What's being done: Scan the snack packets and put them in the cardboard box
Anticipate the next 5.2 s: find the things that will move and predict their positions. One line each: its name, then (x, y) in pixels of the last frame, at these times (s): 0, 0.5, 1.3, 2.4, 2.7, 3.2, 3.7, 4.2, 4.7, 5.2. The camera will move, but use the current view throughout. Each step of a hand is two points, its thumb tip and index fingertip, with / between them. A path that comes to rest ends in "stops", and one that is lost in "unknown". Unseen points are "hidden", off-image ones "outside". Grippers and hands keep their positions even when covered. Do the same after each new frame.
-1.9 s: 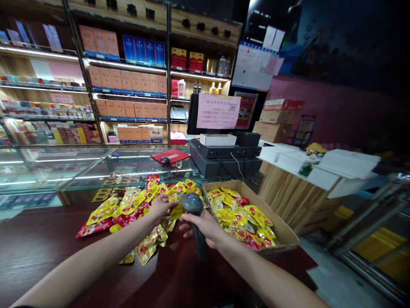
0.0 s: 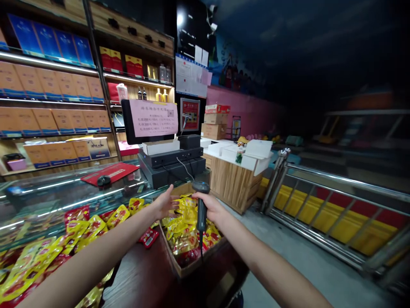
dark gray handheld barcode scanner: (202, 197) (152, 223) (119, 261) (117, 248) (116, 248) (138, 239) (178, 221) (190, 202) (123, 284) outside
gold foil snack packet: hidden hidden (98, 259) (113, 226) (113, 223) (119, 243) (153, 226) (177, 222) hidden hidden
gold foil snack packet: hidden hidden hidden hidden hidden hidden hidden hidden outside (70, 302)
left hand: (172, 184)/(181, 198) (115, 213)/(126, 225) (92, 263)/(92, 246) (116, 236)/(118, 235) (116, 237)/(117, 239) (112, 245)/(121, 243) (141, 211)/(156, 224) (144, 194)/(155, 204) outside/(75, 305) outside
right hand: (191, 197)/(192, 196) (140, 227)/(143, 225) (104, 268)/(110, 261) (96, 258)/(106, 260) (97, 257)/(104, 260) (123, 246)/(129, 239) (167, 225)/(166, 218) (181, 203)/(179, 200) (107, 298)/(113, 288) outside

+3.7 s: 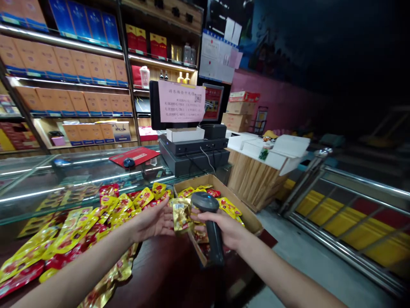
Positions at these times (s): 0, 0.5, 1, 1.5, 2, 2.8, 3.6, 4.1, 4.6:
dark gray handheld barcode scanner: (208, 214) (220, 196) (155, 262) (136, 281) (150, 269) (147, 256) (188, 203) (237, 178) (185, 205)
gold foil snack packet: (181, 214) (205, 214) hidden hidden hidden hidden hidden hidden hidden
gold foil snack packet: hidden hidden (98, 295) (110, 266) (131, 228) (131, 225) (170, 206) hidden hidden
left hand: (171, 198)/(184, 213) (172, 181)/(181, 192) (105, 286)/(112, 268) (108, 280)/(109, 274) (132, 231)/(130, 227) (133, 226)/(129, 224) (160, 190)/(167, 198) (207, 169)/(208, 175) (158, 193)/(161, 198)
right hand: (198, 216)/(195, 208) (210, 195)/(207, 192) (142, 272)/(146, 264) (115, 293)/(121, 277) (132, 283)/(138, 288) (133, 269)/(138, 273) (180, 207)/(178, 202) (229, 179)/(229, 177) (178, 210)/(178, 207)

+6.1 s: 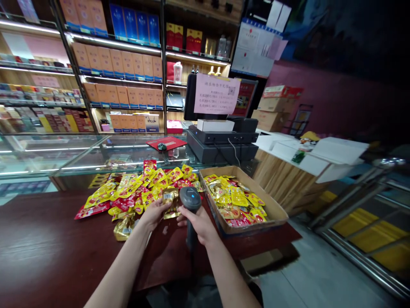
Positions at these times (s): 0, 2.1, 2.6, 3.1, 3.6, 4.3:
dark gray handheld barcode scanner: (190, 208) (261, 167) (231, 177) (202, 186) (176, 194) (188, 216)
gold foil snack packet: (170, 204) (237, 184) hidden hidden hidden hidden
yellow snack packet: hidden hidden hidden (165, 194) (165, 194) (175, 181)
left hand: (174, 204)/(173, 199) (230, 151)/(239, 162) (193, 156)/(201, 166) (140, 176)/(152, 183) (162, 203)/(163, 188) (177, 190)/(175, 192)
right hand: (178, 208)/(179, 209) (250, 164)/(254, 166) unknown

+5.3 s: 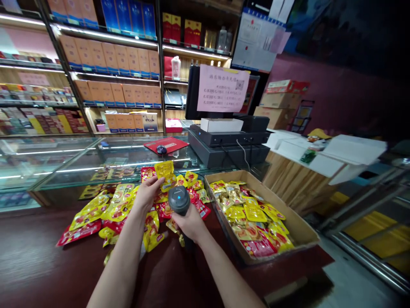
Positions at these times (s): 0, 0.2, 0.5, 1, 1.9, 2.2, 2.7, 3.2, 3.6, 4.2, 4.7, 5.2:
dark gray handheld barcode scanner: (181, 208) (167, 210) (173, 207) (186, 201) (208, 190) (261, 192) (307, 209) (205, 211) (192, 222) (203, 208) (204, 198) (194, 206)
yellow snack packet: (165, 175) (161, 174) (166, 175) (164, 174) (191, 185) (242, 184) (282, 219) hidden hidden hidden hidden hidden
gold foil snack packet: (176, 229) (176, 229) (176, 229) (176, 229) (176, 229) (176, 229) (176, 229) (176, 229) (176, 229) (186, 208) (181, 193) (179, 193)
left hand: (166, 180)/(166, 177) (161, 178)/(161, 176) (165, 179)/(166, 179) (164, 179)/(165, 178) (184, 178)/(191, 180) (230, 173)/(240, 178) (249, 180)/(249, 186) (163, 201)/(171, 204) (172, 233)/(171, 221) (192, 206)/(184, 204) (186, 195)/(182, 188) (187, 199)/(186, 195)
right hand: (171, 215)/(174, 216) (160, 219)/(162, 215) (163, 218)/(166, 216) unknown

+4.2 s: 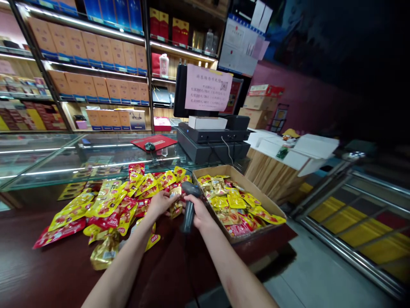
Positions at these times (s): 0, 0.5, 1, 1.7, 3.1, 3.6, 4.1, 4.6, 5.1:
dark gray handheld barcode scanner: (190, 198) (191, 188) (182, 196) (184, 194) (252, 183) (246, 192) (185, 205) (175, 218) (192, 217)
gold foil snack packet: (175, 200) (169, 185) (168, 186) (169, 183) (230, 181) hidden hidden hidden hidden
yellow snack packet: (151, 238) (151, 238) (151, 238) (151, 238) (151, 238) (151, 238) (151, 238) (160, 220) (174, 189)
left hand: (180, 198)/(173, 196) (174, 187)/(171, 181) (176, 191)/(175, 187) (175, 186)/(171, 185) (224, 167)/(233, 178) (199, 172)/(203, 182) (129, 210)/(140, 215) (158, 216)/(164, 217) (177, 191)/(172, 191)
right hand: (184, 198)/(184, 196) (181, 189)/(182, 185) (172, 199)/(174, 202) (175, 198)/(177, 199) (241, 179)/(241, 179) (236, 190)/(237, 190) (175, 208)/(176, 204) (163, 222)/(163, 218) (181, 218)/(183, 219)

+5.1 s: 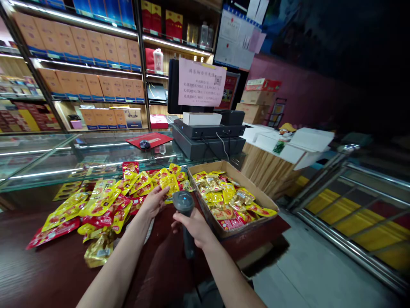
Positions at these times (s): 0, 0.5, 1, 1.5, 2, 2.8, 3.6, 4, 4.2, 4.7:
dark gray handheld barcode scanner: (184, 212) (175, 209) (172, 208) (192, 194) hidden hidden (184, 198) (186, 206) (184, 205) (162, 206)
yellow snack packet: (169, 186) (167, 177) (166, 178) (173, 182) (211, 171) hidden hidden hidden hidden hidden
red snack packet: (187, 197) (187, 197) (187, 197) (187, 197) (187, 197) (187, 197) (174, 198) (174, 204) (166, 190) (155, 174)
left hand: (171, 187)/(167, 188) (166, 178)/(165, 176) (166, 177)/(161, 177) (167, 176)/(172, 176) (203, 155)/(219, 165) (167, 168)/(179, 175) (171, 192)/(175, 195) (174, 199)/(170, 199) (166, 188)/(163, 186) (154, 174)/(152, 173)
right hand: (173, 214)/(176, 214) (167, 216)/(168, 217) (164, 215)/(165, 216) (180, 196)/(182, 188) unknown

